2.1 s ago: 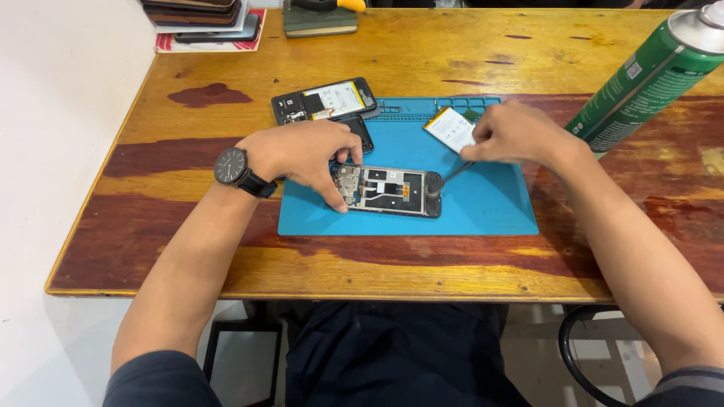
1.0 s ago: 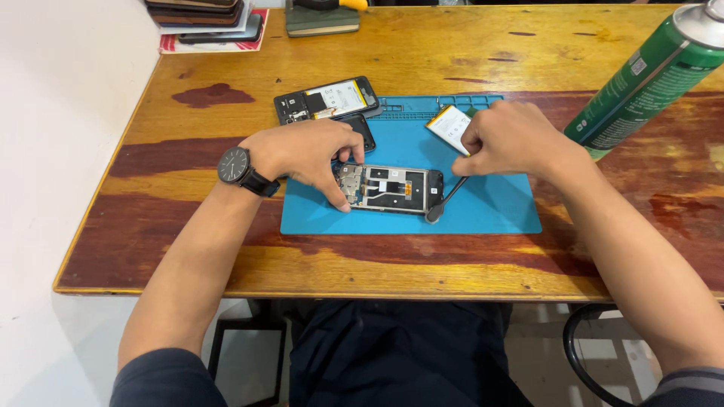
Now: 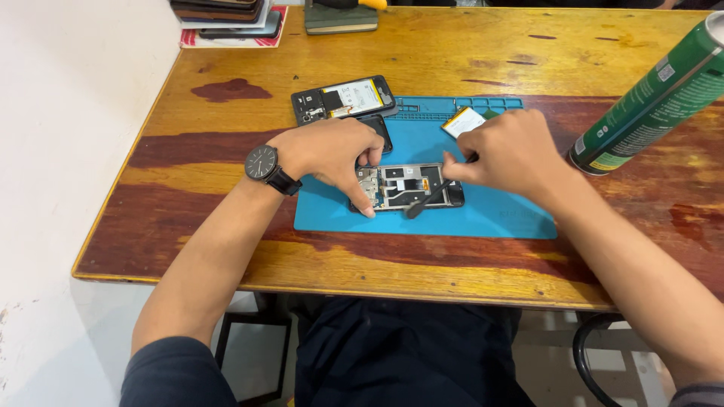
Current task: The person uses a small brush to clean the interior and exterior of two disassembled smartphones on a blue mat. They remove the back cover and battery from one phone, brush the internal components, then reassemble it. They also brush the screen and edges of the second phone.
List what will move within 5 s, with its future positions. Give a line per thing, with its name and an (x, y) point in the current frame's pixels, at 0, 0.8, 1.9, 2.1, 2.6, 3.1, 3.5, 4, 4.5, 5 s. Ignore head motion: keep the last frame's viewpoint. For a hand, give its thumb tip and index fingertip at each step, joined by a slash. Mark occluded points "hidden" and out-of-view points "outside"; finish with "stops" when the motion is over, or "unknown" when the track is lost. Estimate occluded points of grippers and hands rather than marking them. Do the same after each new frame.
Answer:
small black brush: (442, 187) (425, 192) (421, 187) (409, 217) (417, 189) (382, 203) (364, 212) (355, 209) (425, 188) (430, 182)
black phone back cover: (376, 130) (376, 130) (376, 130) (354, 137) (341, 142) (337, 141) (334, 142) (333, 145) (360, 138) (360, 138)
left hand: (365, 217)/(365, 165) (359, 208)/(364, 160) (377, 175)/(373, 149) (372, 152)/(366, 142) (341, 151)/(339, 96) (335, 154)/(333, 94) (336, 152)/(332, 98) (337, 152)/(334, 102) (343, 177)/(355, 118) (367, 209)/(386, 156)
right hand: (449, 161)/(481, 158) (433, 169)/(463, 173) (428, 173)/(453, 179) (415, 196)/(442, 202) (421, 176)/(453, 185) (402, 215)/(386, 198) (406, 229)/(370, 207) (397, 223)/(358, 204) (434, 191)/(447, 181) (439, 186)/(468, 167)

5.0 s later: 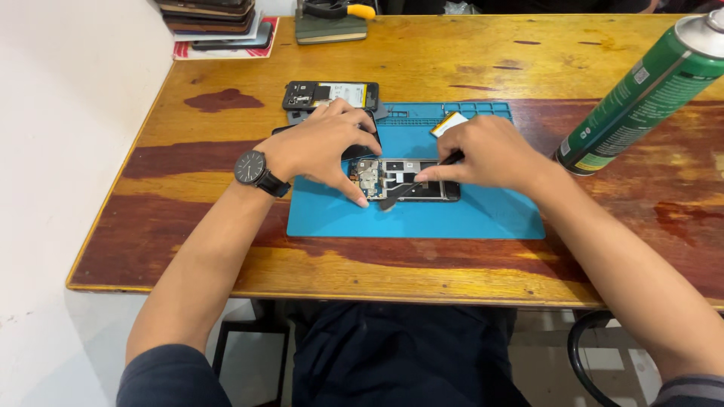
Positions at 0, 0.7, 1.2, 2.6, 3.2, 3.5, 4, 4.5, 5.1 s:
small black brush: (417, 182) (462, 169) (443, 146) (455, 149) (460, 148) (465, 155) (418, 161) (421, 172) (449, 152)
opened phone with empty battery bay: (405, 180) (408, 172) (406, 172) (404, 173) (402, 175) (400, 174) (402, 177) (410, 182) (405, 147)
left hand: (356, 210)/(373, 157) (358, 206)/(375, 158) (357, 206)/(375, 157) (355, 206)/(372, 158) (354, 208)/(372, 160) (354, 206)/(371, 160) (352, 209)/(374, 161) (363, 208)/(377, 154) (385, 162)/(381, 106)
right hand: (426, 185)/(454, 166) (468, 169)/(499, 153) (447, 145)/(487, 142) (462, 147)/(506, 150) (466, 147)/(508, 144) (471, 156)/(518, 149) (438, 213)/(438, 154) (439, 216)/(456, 161) (448, 157)/(455, 148)

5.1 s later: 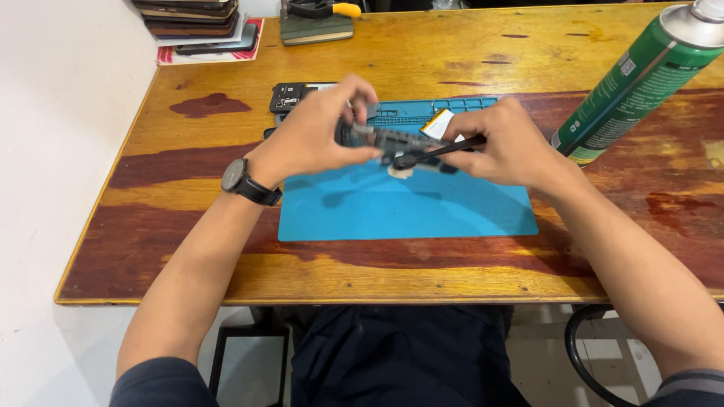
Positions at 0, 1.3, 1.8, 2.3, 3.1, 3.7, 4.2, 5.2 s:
small black brush: (441, 150) (449, 176) (447, 188) (454, 185) (459, 186) (437, 203) (419, 200) (415, 121)
opened phone with empty battery bay: (396, 147) (401, 161) (403, 161) (403, 161) (400, 165) (393, 167) (385, 163) (378, 162)
left hand: (376, 162)/(371, 105) (397, 199)/(413, 98) (394, 199)/(420, 98) (394, 200)/(418, 102) (387, 208)/(396, 124) (385, 212)/(406, 111) (379, 211)/(405, 115) (362, 125)/(362, 118)
right hand: (440, 155)/(447, 146) (419, 176)/(424, 96) (415, 174)/(436, 104) (421, 170)/(442, 105) (420, 171)/(440, 105) (410, 192)/(432, 110) (397, 189)/(409, 112) (416, 138)/(432, 135)

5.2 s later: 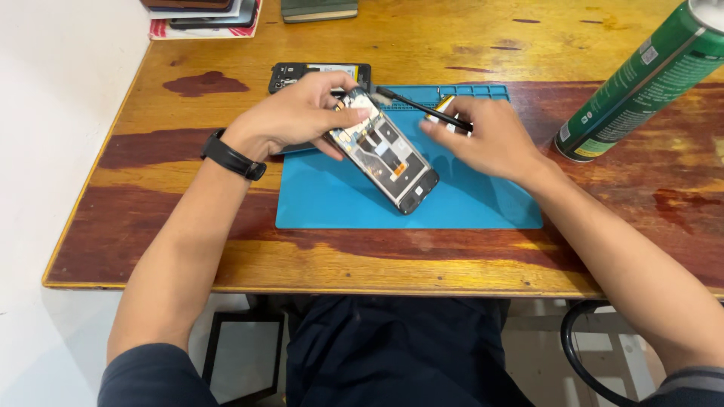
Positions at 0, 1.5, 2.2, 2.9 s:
small black brush: (422, 109) (436, 149) stops
opened phone with empty battery bay: (382, 150) (382, 176) (364, 136) (377, 178)
white battery with yellow edges: (445, 113) (503, 58) (455, 112) (439, 131)
left hand: (368, 111)/(368, 104) (352, 154)/(351, 135) (325, 118)/(315, 95) (343, 164)/(342, 145)
right hand: (423, 126)/(440, 125) (493, 76)/(529, 52) (448, 125)/(466, 92) (396, 100)/(389, 97)

